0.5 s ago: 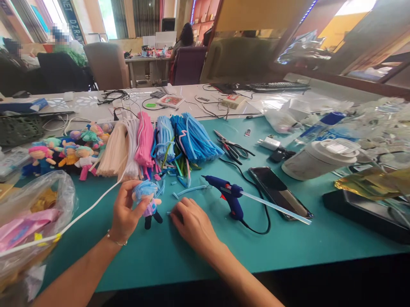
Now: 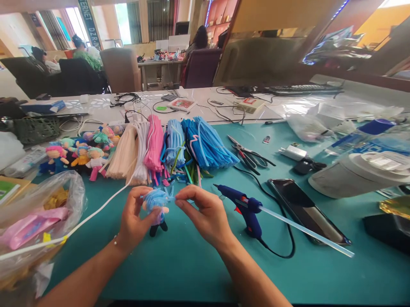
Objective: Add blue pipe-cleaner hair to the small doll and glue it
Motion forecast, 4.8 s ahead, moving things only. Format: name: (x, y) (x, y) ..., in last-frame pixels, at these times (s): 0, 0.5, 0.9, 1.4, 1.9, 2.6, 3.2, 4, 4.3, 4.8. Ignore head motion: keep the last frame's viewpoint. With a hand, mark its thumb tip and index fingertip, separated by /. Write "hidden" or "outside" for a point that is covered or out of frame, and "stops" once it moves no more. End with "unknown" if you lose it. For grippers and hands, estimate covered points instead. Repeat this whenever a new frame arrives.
small doll with blue hair: (157, 207) (162, 213) (162, 216) (163, 216) (164, 216) (166, 217) (167, 220) (167, 220) (168, 226) (169, 236)
short light blue pipe-cleaner piece: (172, 199) (173, 204) (172, 209) (172, 208) (171, 211) hidden hidden hidden hidden hidden
left hand: (159, 207)/(150, 193) (163, 217)/(156, 203) (164, 220)/(156, 207) (165, 221)/(157, 206) (165, 224)/(158, 207) (164, 221)/(166, 213) (163, 222)/(166, 217) (162, 228)/(169, 228) (164, 227)/(166, 221) (168, 233)/(167, 220)
right hand: (176, 197)/(176, 202) (179, 207)/(172, 212) (178, 209)/(170, 216) (179, 210)/(171, 216) (180, 211)/(170, 217) (179, 210)/(170, 217) (180, 209)/(178, 215) (182, 219)/(187, 228) (183, 214)/(186, 222) (180, 214)/(179, 224)

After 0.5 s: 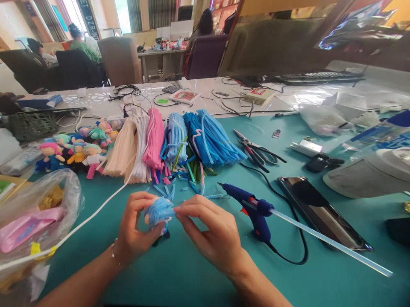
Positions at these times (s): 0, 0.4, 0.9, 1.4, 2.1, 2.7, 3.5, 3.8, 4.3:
small doll with blue hair: (161, 215) (162, 218) (162, 219) (163, 219) (165, 221) (166, 224) (167, 224) (168, 230) (168, 242)
short light blue pipe-cleaner piece: (172, 209) (171, 215) (171, 214) (169, 217) hidden hidden hidden hidden hidden
left hand: (162, 220)/(155, 205) (164, 223)/(154, 209) (164, 224)/(156, 208) (165, 226)/(157, 210) (163, 224)/(165, 216) (162, 225)/(165, 221) (162, 231)/(168, 232) (164, 230)/(165, 225) (167, 237)/(167, 224)
right hand: (179, 210)/(172, 217) (178, 213)/(169, 221) (180, 214)/(170, 221) (181, 215)/(169, 222) (179, 213)/(169, 222) (181, 213)/(178, 220) (183, 223)/(188, 234) (184, 218)/(187, 228) (180, 219)/(180, 229)

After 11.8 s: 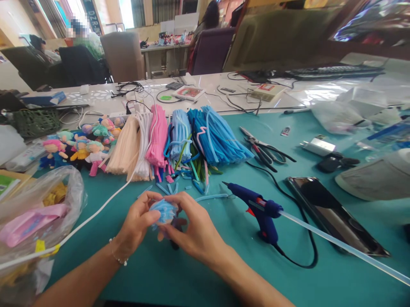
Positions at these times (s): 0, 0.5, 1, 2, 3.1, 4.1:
small doll with blue hair: (165, 217) (163, 217) (165, 217) (174, 207) (155, 199) (160, 204)
left hand: (161, 209)/(161, 200) (162, 211)/(160, 203) (160, 209)/(161, 202) (172, 223)/(173, 197) (160, 198)/(152, 186) (167, 210)/(162, 196)
right hand: (163, 220)/(161, 204) (164, 222)/(160, 206) (164, 221)/(162, 207) (169, 206)/(178, 191) (157, 210)/(162, 202) (167, 209)/(169, 207)

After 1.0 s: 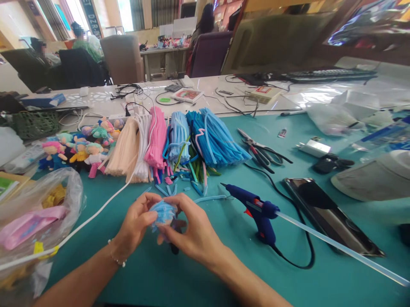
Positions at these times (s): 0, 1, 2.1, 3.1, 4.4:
small doll with blue hair: (164, 218) (172, 209) (154, 200) (159, 205) (154, 194)
left hand: (159, 210)/(160, 203) (170, 225)/(171, 199) (159, 199)/(151, 187) (165, 211)/(161, 198) (156, 197)/(156, 192)
right hand: (162, 223)/(161, 209) (167, 207)/(176, 192) (156, 212)/(161, 204) (166, 210)/(167, 209) (156, 212)/(166, 208)

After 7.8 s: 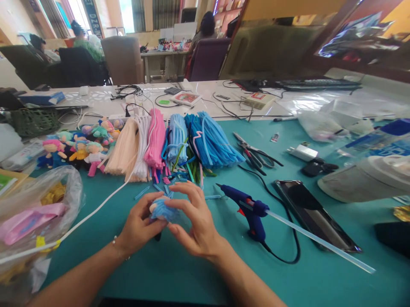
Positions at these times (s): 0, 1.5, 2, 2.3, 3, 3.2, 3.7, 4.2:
small doll with blue hair: (161, 212) (150, 200) (153, 203) (158, 209) (165, 223) (164, 223) (165, 226) (166, 229)
short light blue pipe-cleaner piece: hidden (184, 199) (180, 194) (181, 191) (177, 213) (178, 214) (177, 217) (174, 219)
left hand: (167, 219)/(163, 196) (152, 196)/(142, 184) (157, 211)/(146, 192) (159, 217)/(154, 198) (164, 234)/(161, 209) (163, 233)/(161, 209) (162, 234)/(165, 213) (165, 238)/(176, 220)
right hand: (169, 223)/(163, 202) (186, 198)/(183, 202) (183, 192)/(180, 197) (183, 191)/(178, 193) (182, 211)/(178, 218) (178, 212)/(177, 218) (185, 212)/(181, 218) (180, 220)/(180, 227)

